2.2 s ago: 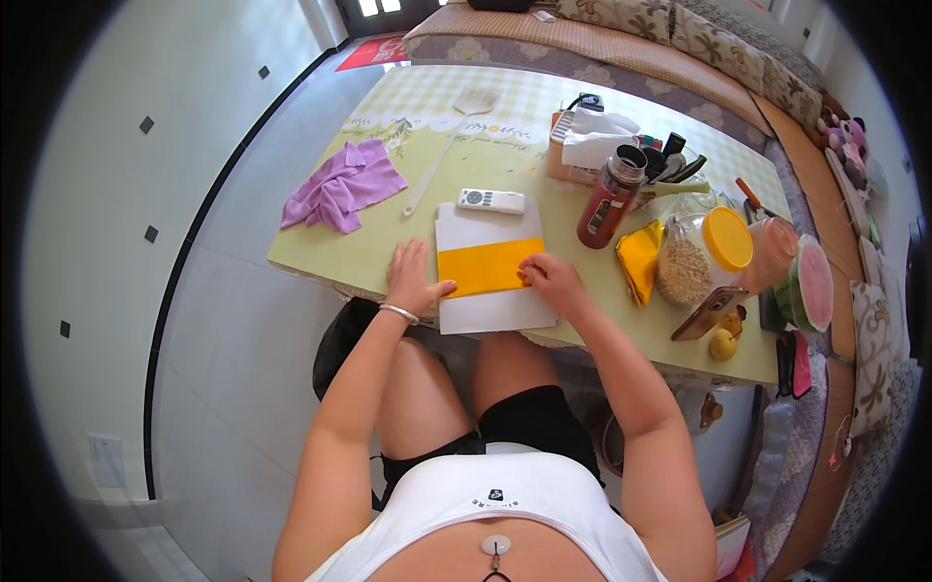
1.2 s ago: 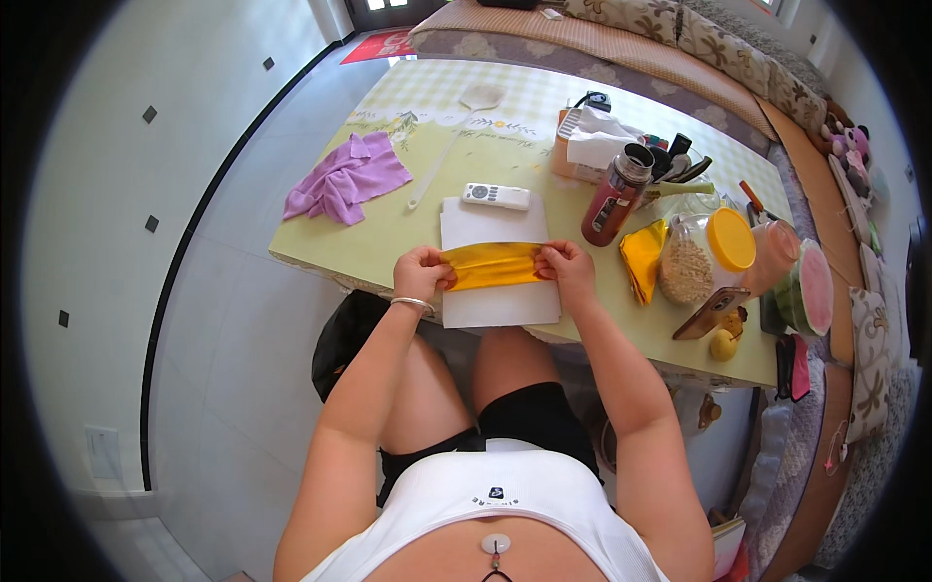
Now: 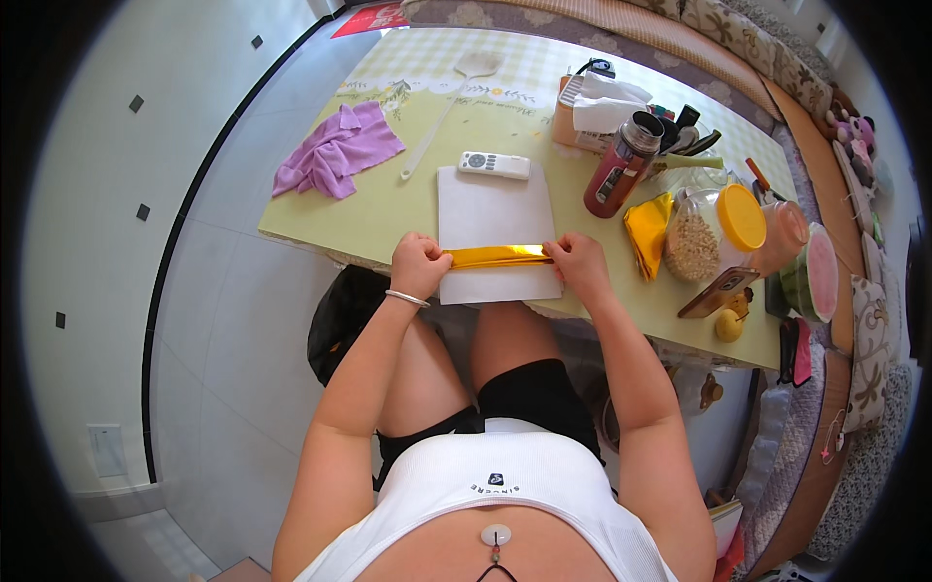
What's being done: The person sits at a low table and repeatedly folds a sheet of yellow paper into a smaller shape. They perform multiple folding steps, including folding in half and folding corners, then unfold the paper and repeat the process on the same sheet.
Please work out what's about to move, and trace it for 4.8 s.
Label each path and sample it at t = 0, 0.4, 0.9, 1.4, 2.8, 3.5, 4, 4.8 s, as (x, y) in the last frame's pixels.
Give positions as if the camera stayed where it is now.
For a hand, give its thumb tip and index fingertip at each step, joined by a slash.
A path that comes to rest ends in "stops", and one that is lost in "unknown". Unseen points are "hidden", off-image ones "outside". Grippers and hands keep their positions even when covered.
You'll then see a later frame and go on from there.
gold foil paper sheet: (497, 256) (496, 258) (502, 258) (494, 260) (525, 228) (502, 240) (494, 258) (491, 241)
left hand: (445, 257)/(437, 261) (444, 260)/(437, 262) (468, 268)/(497, 257) (422, 275)/(450, 254) (504, 308)/(505, 280) (469, 295)/(468, 291) (464, 288)/(462, 279) (454, 235)/(443, 229)
right hand: (546, 245)/(556, 257) (544, 252)/(559, 258) (538, 250)/(552, 242) (535, 286)/(542, 246) (517, 309)/(524, 303) (531, 290)/(535, 284) (521, 279)/(526, 272) (523, 226)/(535, 227)

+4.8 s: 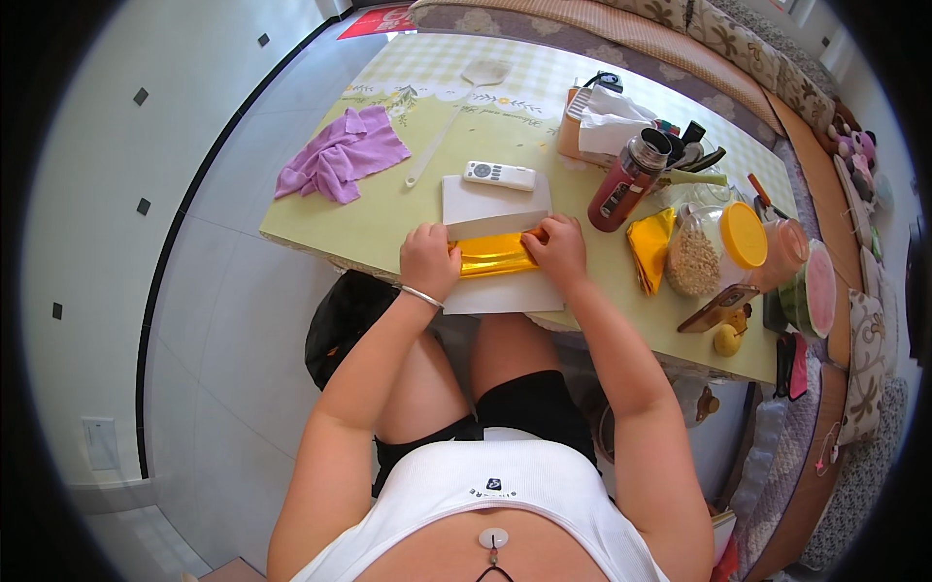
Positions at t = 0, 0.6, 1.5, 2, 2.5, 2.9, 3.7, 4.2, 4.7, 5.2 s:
left hand: (457, 245)/(446, 239) (512, 308)/(498, 249) (472, 303)/(462, 252) (486, 280)/(489, 274) (498, 285)/(498, 277) (508, 283)/(504, 276) (511, 269)/(499, 271) (505, 266)/(496, 274) (447, 299)/(459, 282) (467, 296)/(467, 286)
right hand: (526, 237)/(538, 239) (536, 234)/(548, 237) (520, 291)/(535, 244) (532, 288)/(534, 269) (537, 300)/(535, 282) (535, 294)/(536, 283) (534, 256)/(543, 250) (505, 304)/(517, 253) (518, 326)/(501, 286) (498, 299)/(509, 297)

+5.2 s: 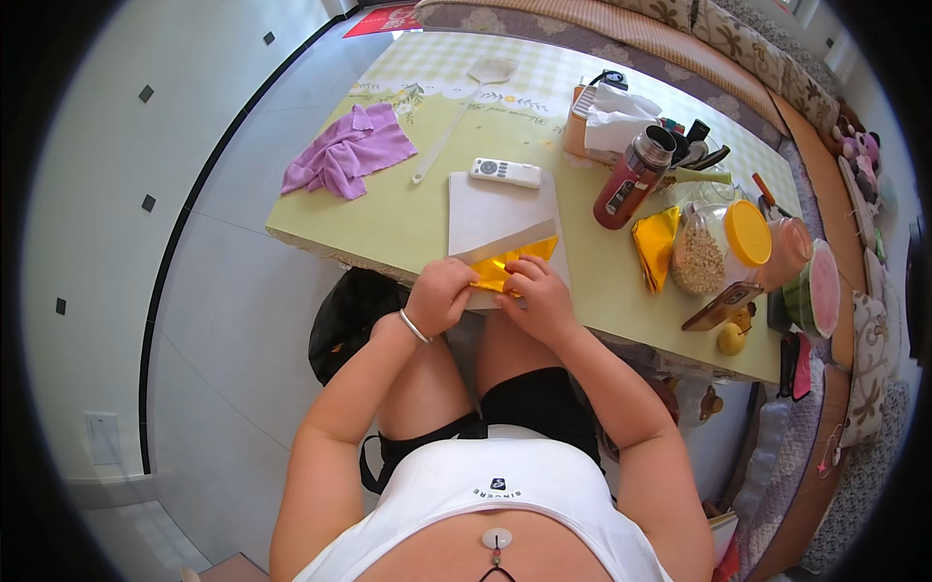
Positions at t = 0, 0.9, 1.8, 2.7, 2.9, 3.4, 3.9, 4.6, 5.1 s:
gold foil paper sheet: (502, 262) (502, 259) (500, 260) (510, 277) (514, 274) (512, 311) (507, 282) (508, 302) (622, 268)
left hand: (473, 291)/(473, 282) (469, 273)/(469, 249) (456, 269)/(456, 253) (489, 271)/(486, 249) (490, 285)/(492, 261) (467, 314)/(471, 301) (451, 298)/(451, 294) (457, 322)/(457, 314) (596, 304)/(592, 305)
right hand: (504, 294)/(514, 293) (505, 283)/(514, 278) (505, 285)/(494, 261) (522, 264)/(504, 235) (531, 280)/(524, 244) (551, 319)/(549, 287) (557, 300)/(563, 289) (560, 307)/(556, 303) (663, 305)/(651, 309)

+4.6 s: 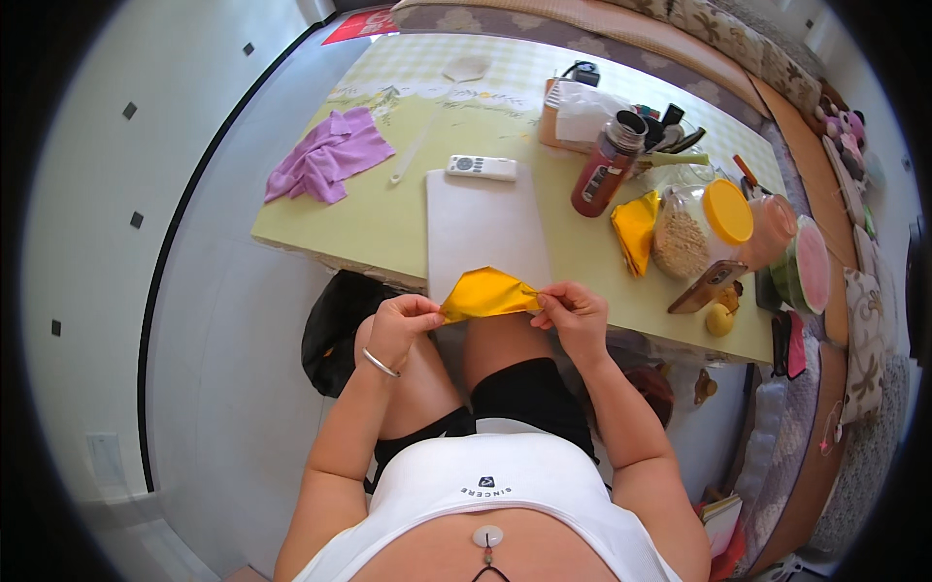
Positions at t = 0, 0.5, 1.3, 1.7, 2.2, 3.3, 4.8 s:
gold foil paper sheet: (488, 294) (601, 254) (633, 226) stops
left hand: (439, 317)/(439, 309) (577, 291)/(574, 293) (498, 305)/(498, 281) (464, 301)/(461, 281) (470, 286)/(465, 282) (438, 225)/(427, 230) (432, 229)/(430, 216)
right hand: (540, 296)/(537, 292) (647, 289)/(635, 294) (621, 281)/(621, 285) (618, 551)/(527, 557) (510, 303)/(512, 285) (527, 228)/(540, 239) (535, 226)/(538, 215)

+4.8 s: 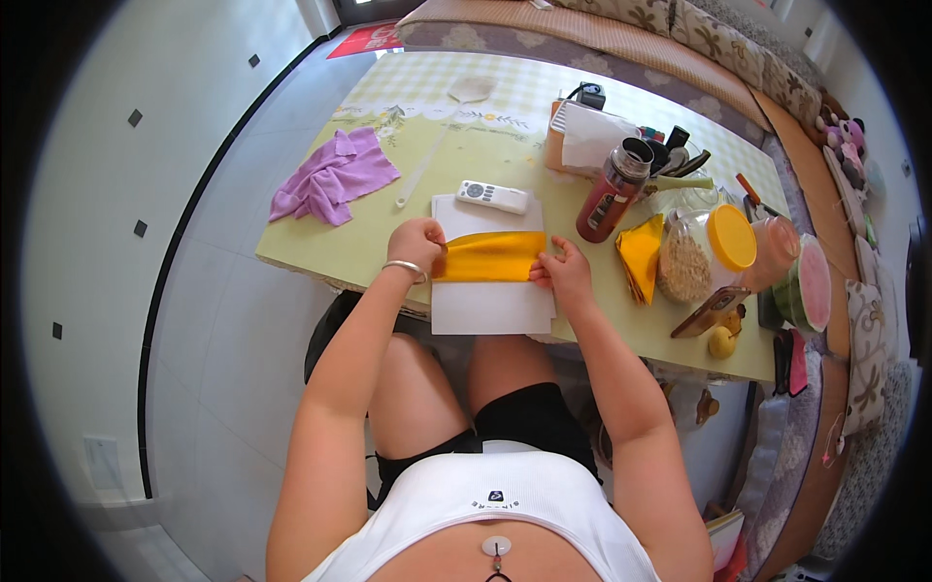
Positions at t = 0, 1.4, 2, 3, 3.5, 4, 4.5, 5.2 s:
gold foil paper sheet: (491, 258) (482, 275) (497, 275) (459, 262) (507, 255) (500, 287) (491, 277) (495, 270)
left hand: (439, 253)/(437, 240) (461, 281)/(479, 268) (477, 290)/(479, 281) (449, 270)/(458, 263) (495, 346)/(491, 298) (470, 310)/(468, 308) (466, 285)/(450, 257) (512, 331)/(488, 273)
right hand: (542, 252)/(544, 240) (484, 312)/(484, 269) (530, 282)/(527, 276) (540, 277)/(536, 236) (530, 319)/(532, 318) (529, 296)/(534, 294) (513, 258)/(525, 257) (529, 246)/(537, 247)

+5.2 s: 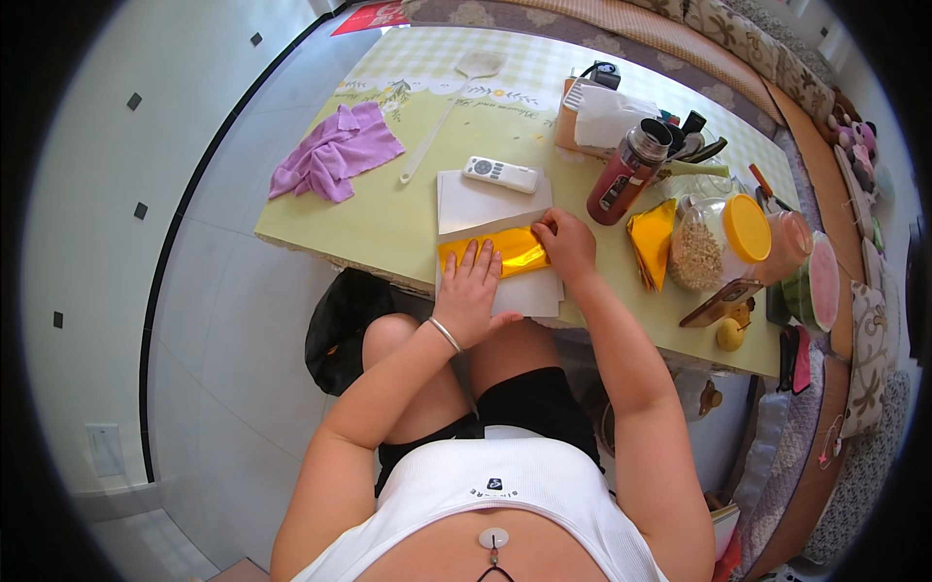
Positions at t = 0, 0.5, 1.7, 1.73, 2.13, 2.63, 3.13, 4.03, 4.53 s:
left hand: (518, 314)/(494, 253) (516, 315)/(499, 253) (501, 301)/(507, 287) (507, 305)/(511, 292) (513, 275)/(503, 279) (511, 268)/(501, 278) (455, 296)/(463, 277) (468, 271)/(465, 246) (471, 271)/(466, 247)
right hand: (537, 226)/(545, 227) (537, 228)/(546, 220) (542, 301)/(543, 293) (543, 299)/(544, 293) (540, 268)/(548, 252) (508, 316)/(521, 264) (513, 332)/(495, 292) (502, 292)/(510, 289) (501, 291)/(493, 263)

